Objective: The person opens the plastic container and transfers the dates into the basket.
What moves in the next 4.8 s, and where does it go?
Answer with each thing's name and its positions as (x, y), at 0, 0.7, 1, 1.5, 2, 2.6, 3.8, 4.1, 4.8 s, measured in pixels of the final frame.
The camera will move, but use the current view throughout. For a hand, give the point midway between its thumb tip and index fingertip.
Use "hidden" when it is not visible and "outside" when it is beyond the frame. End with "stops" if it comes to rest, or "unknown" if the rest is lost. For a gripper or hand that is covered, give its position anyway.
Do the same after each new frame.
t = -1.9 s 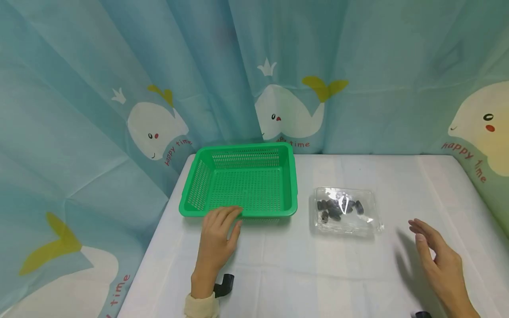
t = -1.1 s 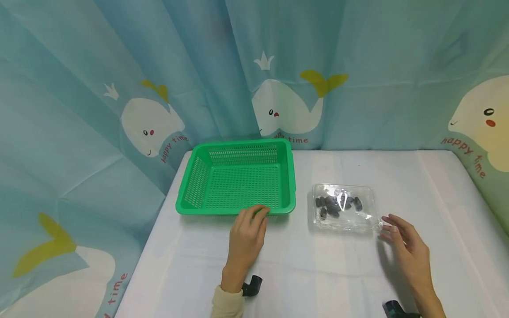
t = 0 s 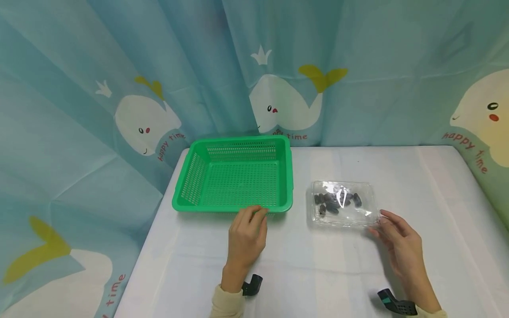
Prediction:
clear plastic clamshell container: (343, 205) (343, 204) (345, 204) (349, 193) (355, 191) stops
left hand: (266, 215) (309, 224) (317, 216) (323, 205) (326, 198) (362, 203) (390, 207) stops
right hand: (380, 216) (380, 216) (381, 213) (385, 203) (392, 202) (393, 207) (392, 208) unknown

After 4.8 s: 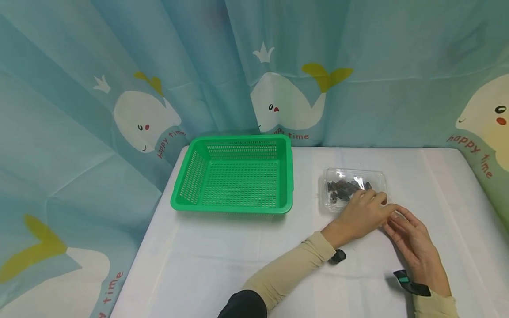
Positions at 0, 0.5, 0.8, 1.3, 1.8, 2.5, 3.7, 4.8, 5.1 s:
left hand: (391, 213) (371, 206) (356, 205) (339, 204) (334, 204) (336, 202) (341, 179) (335, 143) (331, 146)

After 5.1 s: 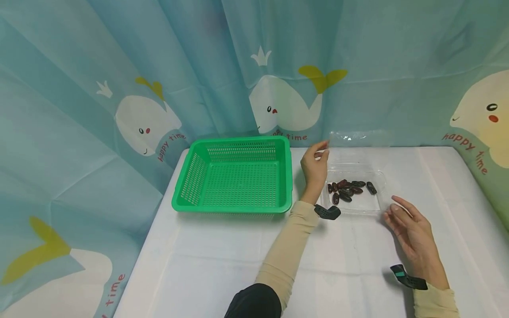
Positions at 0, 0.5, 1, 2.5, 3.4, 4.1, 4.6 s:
dark brown date: (347, 193) (347, 193) (347, 193) hidden (353, 194) (354, 197) (355, 200)
left hand: (329, 146) (324, 155) (324, 160) (357, 180) (356, 197) (355, 200) (357, 204)

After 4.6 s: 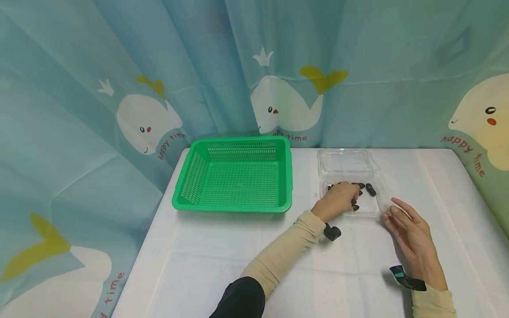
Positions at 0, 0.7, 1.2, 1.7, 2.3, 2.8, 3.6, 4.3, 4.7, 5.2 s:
dark brown date: (354, 201) (354, 196) (326, 175) (291, 153) (275, 156) (275, 160) (276, 167) stops
left hand: (356, 204) (357, 199) (328, 179) (292, 156) (276, 156) (276, 161) (276, 166) (275, 155) (295, 159) (326, 180)

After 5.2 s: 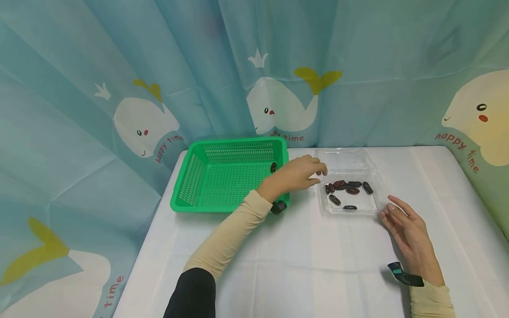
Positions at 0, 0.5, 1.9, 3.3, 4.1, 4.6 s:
dark brown date: (350, 208) (350, 208) (352, 208) (344, 190) (309, 164) (286, 156)
left hand: (323, 180) (343, 189) (356, 211) (348, 192) (312, 162) (287, 153)

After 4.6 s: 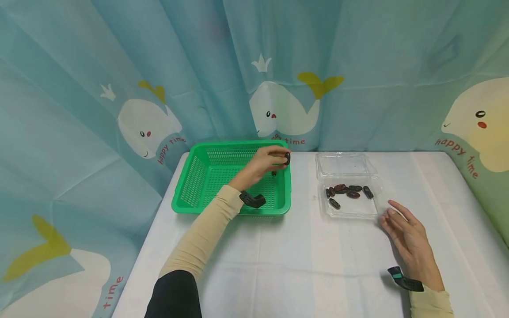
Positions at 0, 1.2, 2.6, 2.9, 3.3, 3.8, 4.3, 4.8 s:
dark brown date: (287, 159) (267, 169) stops
left hand: (289, 156) (268, 167) (275, 157) (284, 157) (304, 168) (329, 180) (346, 189) (349, 190)

